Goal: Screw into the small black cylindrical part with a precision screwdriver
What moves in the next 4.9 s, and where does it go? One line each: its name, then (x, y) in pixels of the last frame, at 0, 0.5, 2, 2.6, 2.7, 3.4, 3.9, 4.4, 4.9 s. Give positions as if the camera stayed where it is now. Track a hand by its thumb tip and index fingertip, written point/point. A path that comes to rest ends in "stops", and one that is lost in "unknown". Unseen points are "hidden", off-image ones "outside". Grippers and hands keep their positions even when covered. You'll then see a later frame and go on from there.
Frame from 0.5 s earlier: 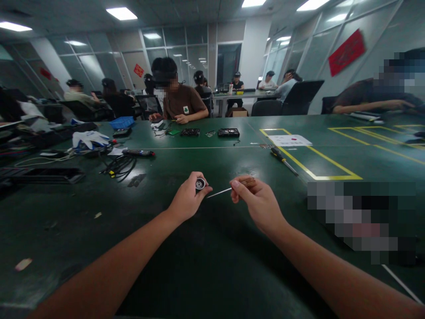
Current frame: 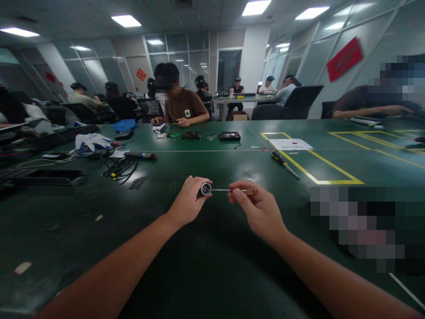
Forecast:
right hand: (231, 190)/(229, 188) (230, 193)/(226, 190) (232, 186)/(229, 185) (230, 190)/(226, 192) (232, 189)/(229, 192) (235, 187)/(232, 188) (229, 192)/(226, 189) (233, 185)/(230, 186) (238, 180)/(239, 183)

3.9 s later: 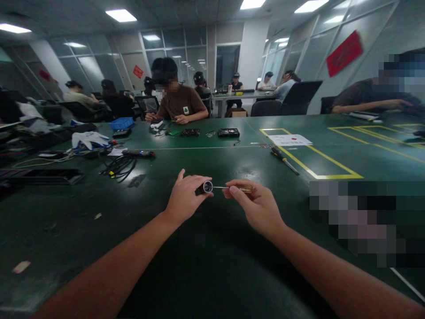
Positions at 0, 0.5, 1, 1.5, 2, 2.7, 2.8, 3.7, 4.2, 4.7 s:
left hand: (212, 193)/(212, 180) (211, 191)/(210, 180) (208, 187)/(206, 182) (205, 189)/(208, 183) (206, 190)/(209, 185) (207, 190)/(210, 187) (207, 190)/(209, 187) stops
right hand: (228, 187)/(226, 185) (233, 181)/(230, 181) (238, 175)/(238, 179) (238, 178)/(232, 178) (230, 188)/(225, 185) (230, 188)/(225, 185) (233, 183)/(228, 183) (237, 179)/(233, 180) (230, 186)/(225, 184) (232, 186)/(227, 183)

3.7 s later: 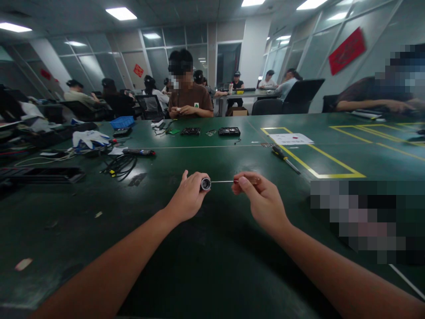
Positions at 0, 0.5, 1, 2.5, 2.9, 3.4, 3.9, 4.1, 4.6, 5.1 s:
precision screwdriver with amber handle: (234, 182) (230, 186) (232, 185) (234, 183) (231, 187) (228, 192) (228, 190) (230, 188) (228, 192) (230, 188)
right hand: (237, 178)/(234, 179) (230, 184)/(225, 183) (233, 185)/(228, 182) (235, 179)/(229, 179) (231, 188)/(225, 185) (225, 196)/(217, 192) (226, 193)/(219, 189) (231, 189)/(225, 185) (225, 195)/(218, 191) (230, 187)/(225, 184)

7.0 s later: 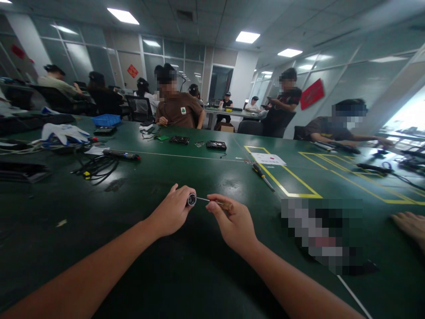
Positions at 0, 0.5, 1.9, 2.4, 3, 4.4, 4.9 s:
right hand: (210, 204)/(206, 200) (211, 203)/(208, 197) (208, 208)/(203, 205) (212, 204)/(207, 200) (211, 204)/(206, 201) (220, 196)/(215, 200) (210, 207)/(205, 204)

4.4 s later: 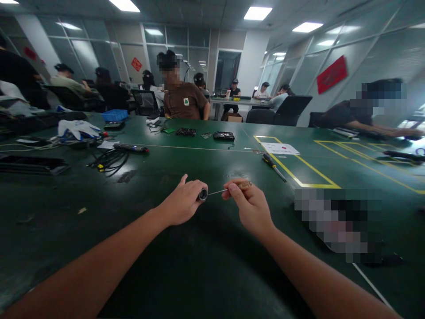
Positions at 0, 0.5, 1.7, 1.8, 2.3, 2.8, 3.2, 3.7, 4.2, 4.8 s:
precision screwdriver with amber handle: (228, 190) (225, 195) (225, 190) (224, 191) (224, 189) (224, 189) (222, 190) (224, 190) (221, 195) (224, 191)
right hand: (229, 184)/(224, 188) (219, 195)/(214, 192) (225, 190)/(222, 188) (224, 191)/(220, 189) (227, 189)/(221, 186) (226, 190)/(220, 188) (224, 191)/(219, 188) (225, 190)/(220, 188) (218, 197)/(213, 195) (224, 192)/(219, 189)

